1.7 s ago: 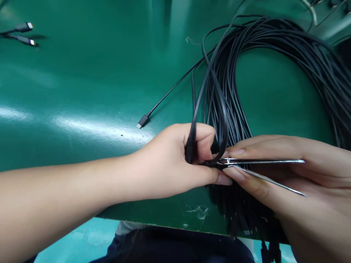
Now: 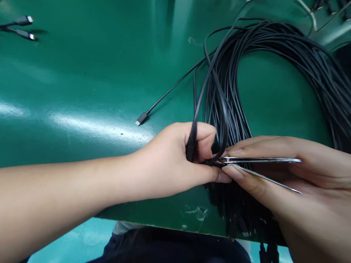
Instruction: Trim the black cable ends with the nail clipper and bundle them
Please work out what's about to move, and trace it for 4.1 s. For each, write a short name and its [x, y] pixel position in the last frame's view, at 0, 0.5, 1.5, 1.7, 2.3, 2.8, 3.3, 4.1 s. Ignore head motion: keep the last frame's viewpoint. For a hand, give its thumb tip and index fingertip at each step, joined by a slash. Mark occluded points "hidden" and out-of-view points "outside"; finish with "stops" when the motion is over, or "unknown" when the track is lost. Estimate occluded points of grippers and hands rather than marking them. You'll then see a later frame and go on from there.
metal nail clipper: [254, 162] [300, 167] [275, 163] [273, 163] hidden [294, 145] [314, 139] [305, 143]
black cable: [213, 75] [211, 76] [207, 69] [214, 67] [240, 98] [226, 87] [226, 80] [273, 77]
left hand: [227, 177]/[198, 161] [234, 183]/[200, 163] [221, 124]/[218, 141] [250, 138]/[223, 151] [260, 205]/[249, 169] [238, 171]/[223, 156] [236, 166]/[219, 153] [250, 162]/[228, 153]
right hand: [220, 165]/[230, 161] [252, 168]/[275, 162] [258, 175]/[254, 163] [262, 192]/[248, 175] unknown

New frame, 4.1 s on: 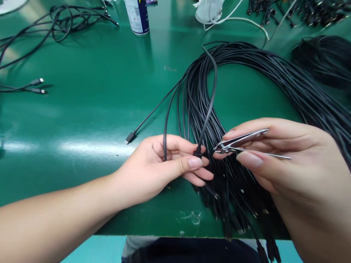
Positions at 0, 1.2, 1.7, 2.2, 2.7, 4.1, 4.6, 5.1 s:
metal nail clipper: [240, 142] [260, 131] [237, 147] [230, 152] [230, 153] [251, 148] [263, 140] [224, 157]
black cable: [213, 99] [180, 117] [191, 114] [197, 112] [196, 111] [198, 112] [192, 118] [191, 113]
left hand: [213, 163]/[200, 157] [210, 193]/[213, 175] [209, 177]/[193, 164] [211, 179]/[193, 167] [212, 180]/[192, 168] [216, 176]/[194, 165] [220, 199]/[206, 175] [207, 174]/[183, 175]
right hand: [228, 153]/[228, 138] [265, 138]/[249, 125] [226, 162]/[226, 144] [213, 169]/[215, 149] [212, 168]/[217, 150] [233, 151]/[237, 141] [258, 151]/[251, 133] [207, 173]/[209, 156]

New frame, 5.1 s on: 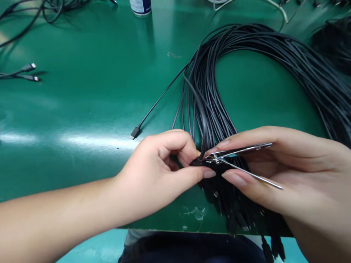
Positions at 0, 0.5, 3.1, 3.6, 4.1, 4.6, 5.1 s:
metal nail clipper: [237, 154] [234, 154] [327, 200] outside [341, 191] [213, 83] [199, 107]
black cable: [199, 104] [201, 104] [156, 99] [194, 104] [153, 86] [170, 74] [182, 74]
left hand: [214, 171]/[189, 172] [209, 167]/[189, 173] [154, 134]/[151, 124] [196, 152]/[192, 133] [132, 121]/[127, 126] [188, 134]/[173, 123] [187, 134]/[174, 126]
right hand: [216, 170]/[220, 152] [214, 168]/[216, 154] [334, 193]/[326, 185] outside unknown

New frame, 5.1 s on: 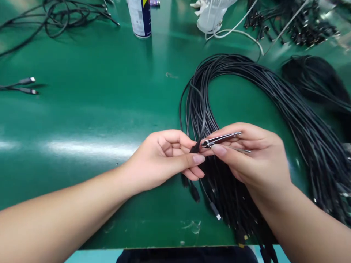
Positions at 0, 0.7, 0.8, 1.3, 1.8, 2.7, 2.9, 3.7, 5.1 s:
metal nail clipper: [220, 140] [225, 142] [226, 142] [227, 143] [226, 145] [223, 149] [222, 146] stops
left hand: [208, 162]/[195, 153] [211, 166]/[198, 158] [210, 166]/[199, 158] [208, 166]/[200, 157] [207, 165]/[198, 158] [207, 167]/[187, 158] stops
right hand: [204, 149]/[209, 139] [207, 152]/[211, 138] [206, 152]/[210, 139] [206, 152]/[210, 139] [207, 151]/[210, 141] [206, 157]/[212, 146] [203, 157]/[209, 145] [201, 158]/[207, 145] [202, 155]/[205, 145]

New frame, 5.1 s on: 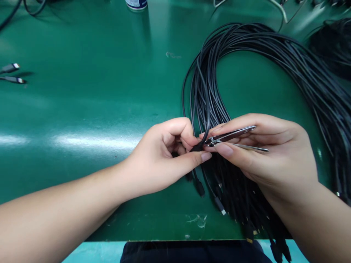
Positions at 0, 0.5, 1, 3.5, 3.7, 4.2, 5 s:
metal nail clipper: [229, 136] [227, 136] [233, 130] outside stops
large bundle of black cables: [250, 37] [250, 37] [250, 37] [250, 37] hidden outside hidden
left hand: [211, 154]/[189, 151] [210, 154]/[189, 151] [211, 156]/[189, 149] [191, 155]/[186, 165] [188, 152]/[187, 161] [187, 163]/[188, 168] [183, 168]/[176, 170]
right hand: [209, 148]/[214, 136] [207, 146]/[212, 136] [223, 137]/[227, 125] [296, 180]/[292, 156] [192, 148]/[182, 131] [191, 139]/[182, 117] [216, 155]/[197, 132]

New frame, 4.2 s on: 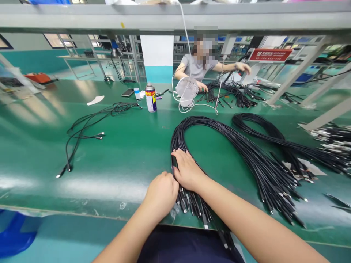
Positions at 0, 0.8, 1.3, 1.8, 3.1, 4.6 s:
left hand: [171, 180]/[173, 187] [169, 183]/[166, 189] [179, 187]/[178, 180] [189, 218]/[176, 177] [183, 134]/[176, 129] [171, 140]/[178, 127]
right hand: [175, 168]/[171, 156] [186, 173]/[176, 161] [185, 183]/[183, 181] [179, 179]/[181, 177] [182, 187]/[180, 182] [229, 187]/[227, 188]

